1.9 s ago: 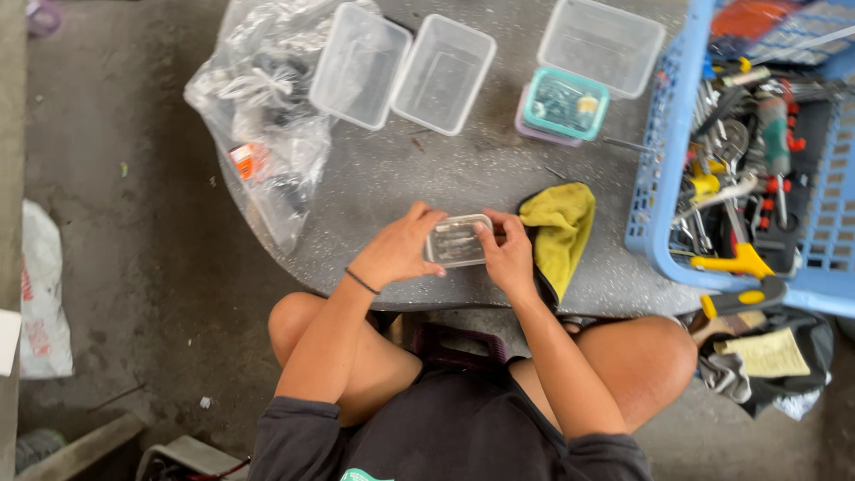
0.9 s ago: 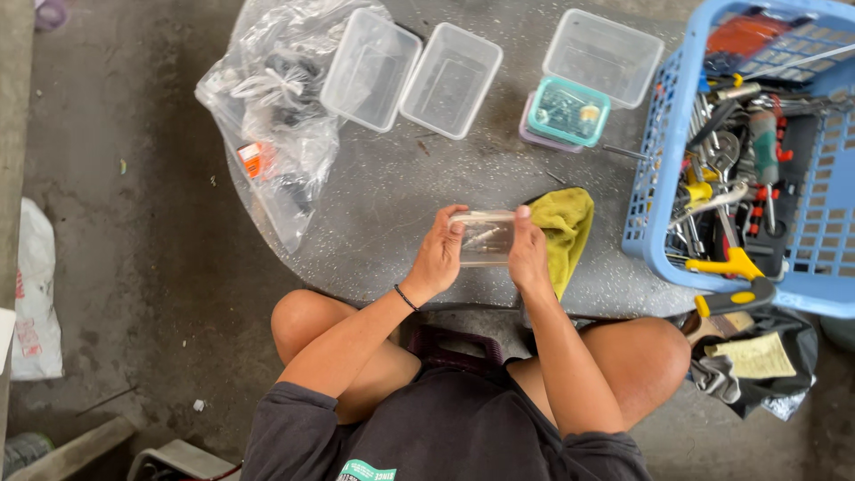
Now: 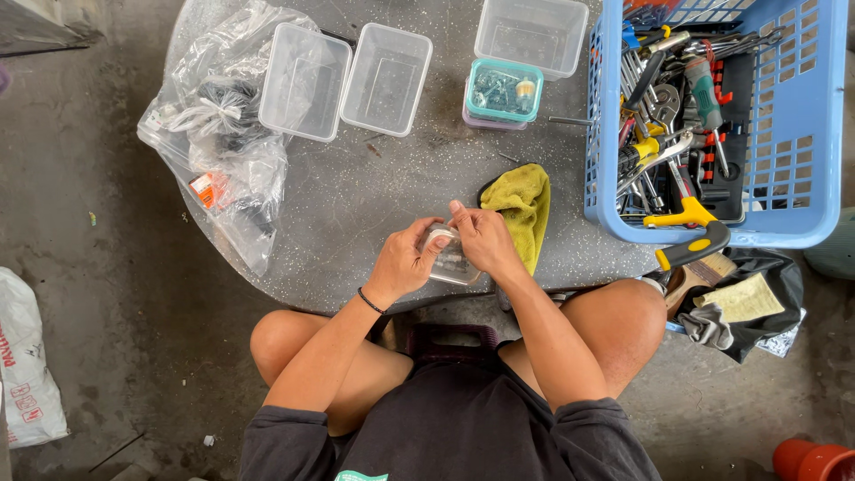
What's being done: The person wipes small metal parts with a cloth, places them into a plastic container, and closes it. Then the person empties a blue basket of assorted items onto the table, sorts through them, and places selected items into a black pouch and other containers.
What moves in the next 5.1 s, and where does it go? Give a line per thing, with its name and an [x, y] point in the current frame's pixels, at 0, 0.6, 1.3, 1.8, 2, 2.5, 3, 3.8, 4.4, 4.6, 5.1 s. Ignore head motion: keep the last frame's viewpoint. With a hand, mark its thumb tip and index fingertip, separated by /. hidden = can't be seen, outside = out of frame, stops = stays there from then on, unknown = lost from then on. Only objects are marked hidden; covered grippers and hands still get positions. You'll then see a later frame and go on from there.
small clear parts container with beige lid: [450, 254] [460, 244] [446, 248] [450, 242] [447, 248] [509, 78] [503, 91] stops
yellow and grey microfiber cloth: [521, 208] [521, 208] [521, 208] [521, 208] [521, 208] [521, 208] [521, 208] [525, 215] [524, 210] [521, 214] [503, 216]
left hand: [449, 238]/[443, 221] [435, 226]/[446, 213] [430, 226]/[446, 221] [432, 230]/[440, 226] [429, 226]/[440, 231] [415, 219]/[409, 200] [418, 224]/[410, 200] [420, 232]/[414, 208] [366, 212]/[340, 180] [295, 202]/[221, 165] [273, 222]/[273, 212]
right hand: [455, 206]/[456, 231] [479, 196]/[452, 206] [459, 205]/[442, 207] [452, 264]/[468, 197] [464, 279]/[461, 243] [521, 113]/[524, 77] [531, 137]/[561, 90] [492, 278]/[491, 252] [494, 268]/[494, 252] [488, 279]/[492, 243] [479, 264]/[480, 235]

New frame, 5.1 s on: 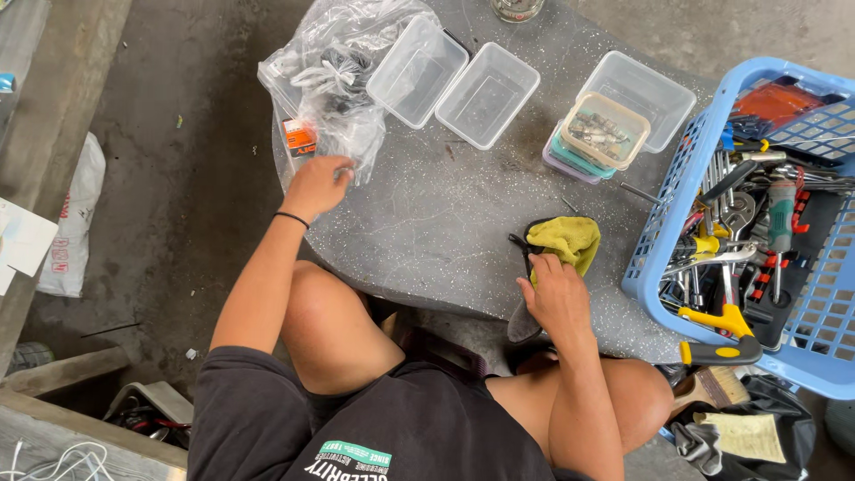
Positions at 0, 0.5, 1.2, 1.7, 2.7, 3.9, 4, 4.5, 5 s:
crumpled clear plastic bag: [334, 100] [327, 102] [338, 207] [482, 167] [495, 215] [495, 215] [495, 215] [470, 238] [369, 162]
small knotted bag of dark parts: [341, 77] [333, 88] [267, 203] [433, 243] [435, 232] [460, 264] [455, 287] [536, 283] [542, 292]
left hand: [350, 176]/[352, 167] [351, 109]/[318, 80] [305, 155]/[344, 164] [420, 216]/[414, 254] [412, 235]/[411, 226] [427, 282]/[441, 266] [429, 291]/[443, 279] [466, 256]/[435, 188] [351, 160]/[346, 156]
right hand: [521, 282]/[533, 257] [517, 278]/[527, 256] [452, 286]/[483, 232] [506, 236]/[522, 200] [455, 245]/[457, 227] [454, 269]/[476, 239] [474, 273]/[464, 249] [535, 283]/[528, 256] [535, 289]/[541, 263]

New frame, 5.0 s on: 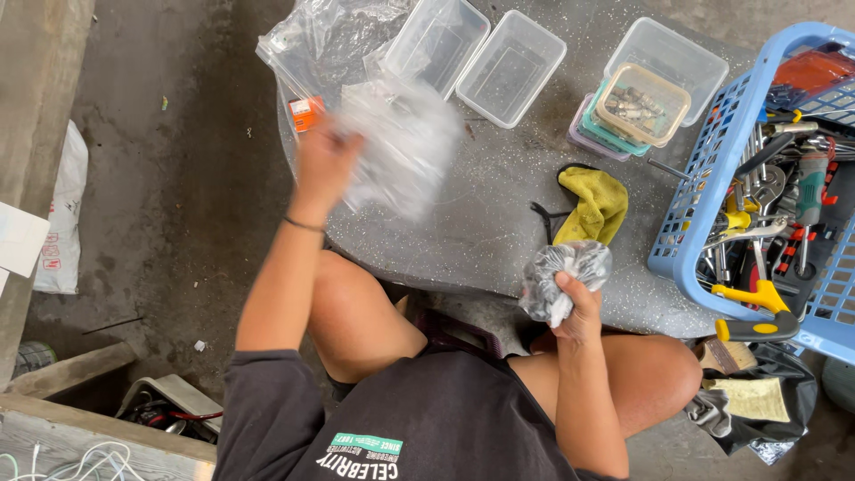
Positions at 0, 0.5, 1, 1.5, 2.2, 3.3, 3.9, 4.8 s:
crumpled clear plastic bag: [397, 144] [376, 47] outside [332, 45] [412, 11] stops
small knotted bag of dark parts: [564, 278] [551, 285] [546, 284] [546, 283] [544, 284] [342, 80] [375, 89] [375, 89]
long clear packet with orange label: [306, 115] [306, 115] [306, 115] [306, 115] [304, 123] [220, 95] [340, 49] [342, 46]
clear rectangular plastic tub: [510, 68] [510, 68] [510, 68] [510, 68] [510, 68] [510, 68] [517, 87] [503, 61]
clear rectangular plastic tub: [437, 47] [437, 47] [437, 47] [437, 47] [437, 47] [437, 47] [437, 47] [489, 68]
left hand: [361, 140]/[356, 136] [378, 88]/[316, 43] [265, 3]/outside [324, 47]/[286, 21] [305, 93]/[259, 73] [216, 131]/[210, 132] [355, 60]/[337, 38] [477, 136]/[461, 112]
right hand: [559, 275]/[562, 248] [554, 281]/[555, 262] [549, 278]/[550, 256] [548, 278]/[548, 258] [546, 276]/[544, 256] [325, 75]/[356, 40] [505, 148]/[505, 134] [505, 132]/[510, 109]

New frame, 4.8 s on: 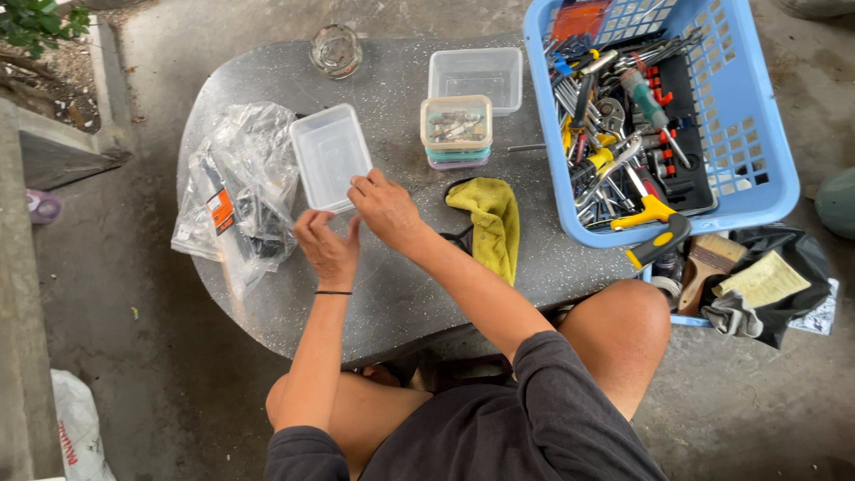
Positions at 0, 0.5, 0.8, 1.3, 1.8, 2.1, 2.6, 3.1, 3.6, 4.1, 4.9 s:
clear rectangular plastic tub: [331, 158] [328, 161] [330, 164] [327, 164] [325, 178] [319, 164] [331, 165] stops
clear rectangular plastic tub: [330, 166] [327, 169] [330, 173] [329, 171] [326, 186] [322, 175] [334, 175] stops
larger clear plastic tub: [476, 80] [465, 79] [468, 87] [341, 89] [317, 156] stops
blue basket of brushes, tape and assorted items: [715, 274] [715, 274] [715, 274] [715, 274] [715, 274] [715, 274] [715, 274] [715, 274] [715, 274] [715, 274] [753, 286]
left hand: [356, 218]/[327, 211] [350, 209]/[286, 202] [351, 214]/[295, 203] [349, 213]/[293, 203] [349, 217]/[291, 207] [345, 211]/[289, 206] [472, 258]/[457, 235] [618, 256]/[622, 247] [656, 279]/[646, 214] [661, 265]/[646, 223] [657, 250]/[665, 206]
right hand: [361, 208]/[350, 192] [480, 63]/[515, 43] [495, 85]/[507, 90] [382, 37]/[377, 33] [287, 94]/[280, 78] [419, 269]/[407, 257] [736, 332]/[743, 324] [752, 303]/[765, 295] [709, 283]/[727, 269] [697, 331]/[720, 343] [723, 353]/[733, 353]

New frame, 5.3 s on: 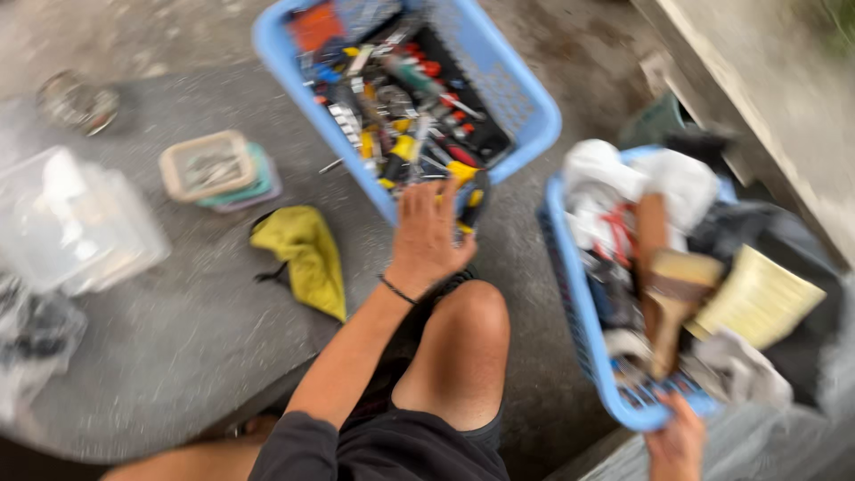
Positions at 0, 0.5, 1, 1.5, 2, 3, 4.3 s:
blue basket of hand tools: [407, 94] [407, 94] [407, 94] [407, 94] [407, 94] [441, 90] [616, 172]
blue basket of brushes, tape and assorted items: [661, 283] [551, 297] [153, 415] [131, 412] [112, 409] [131, 359] [131, 359]
left hand: [469, 234]/[450, 177] [354, 384]/[293, 318] outside outside outside [372, 328]/[333, 286] [375, 327]/[341, 287]
right hand: [663, 384]/[670, 368] [609, 379]/[616, 352] [295, 374]/[293, 362] [256, 368]/[253, 340] [297, 240]/[294, 221] [525, 130]/[515, 138] [609, 251]/[601, 249]

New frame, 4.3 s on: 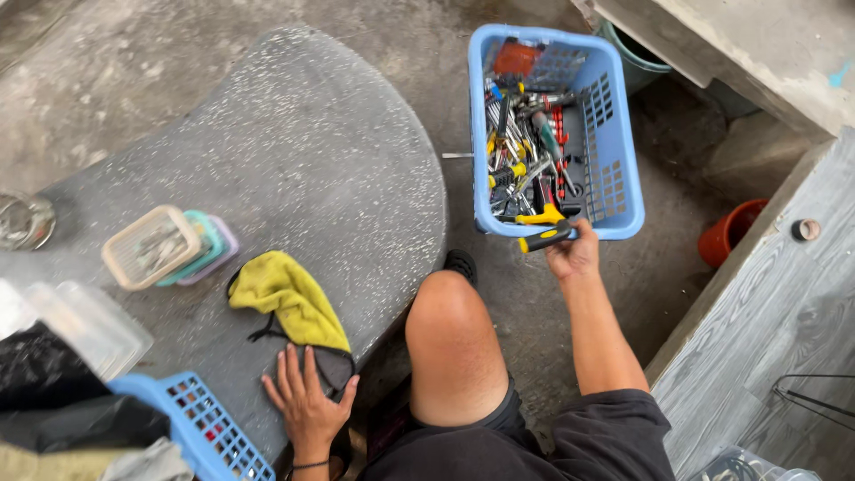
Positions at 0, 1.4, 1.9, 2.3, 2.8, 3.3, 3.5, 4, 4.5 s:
blue basket of hand tools: [552, 134] [532, 210] stops
blue basket of brushes, tape and assorted items: [134, 441] [134, 441] outside outside outside outside outside outside outside
light grey rag: [150, 465] [150, 465] [150, 465] [150, 465] [123, 469] [282, 280] [318, 263] [339, 229] [289, 259]
black fabric pouch: [73, 425] [73, 425] [73, 425] [73, 425] outside [64, 397] [97, 400] outside outside
pale yellow folded cloth: [53, 465] [53, 465] [53, 465] [53, 465] outside [153, 394] [202, 377] [183, 389] [183, 389]
left hand: [353, 377]/[305, 349] outside outside outside outside outside outside outside outside
right hand: [569, 216]/[561, 216] [405, 284]/[397, 267] outside/[123, 440] outside [134, 429]/[110, 419] [276, 249]/[272, 250] [320, 235]/[312, 243] [353, 203]/[348, 192] [254, 362]/[222, 301]

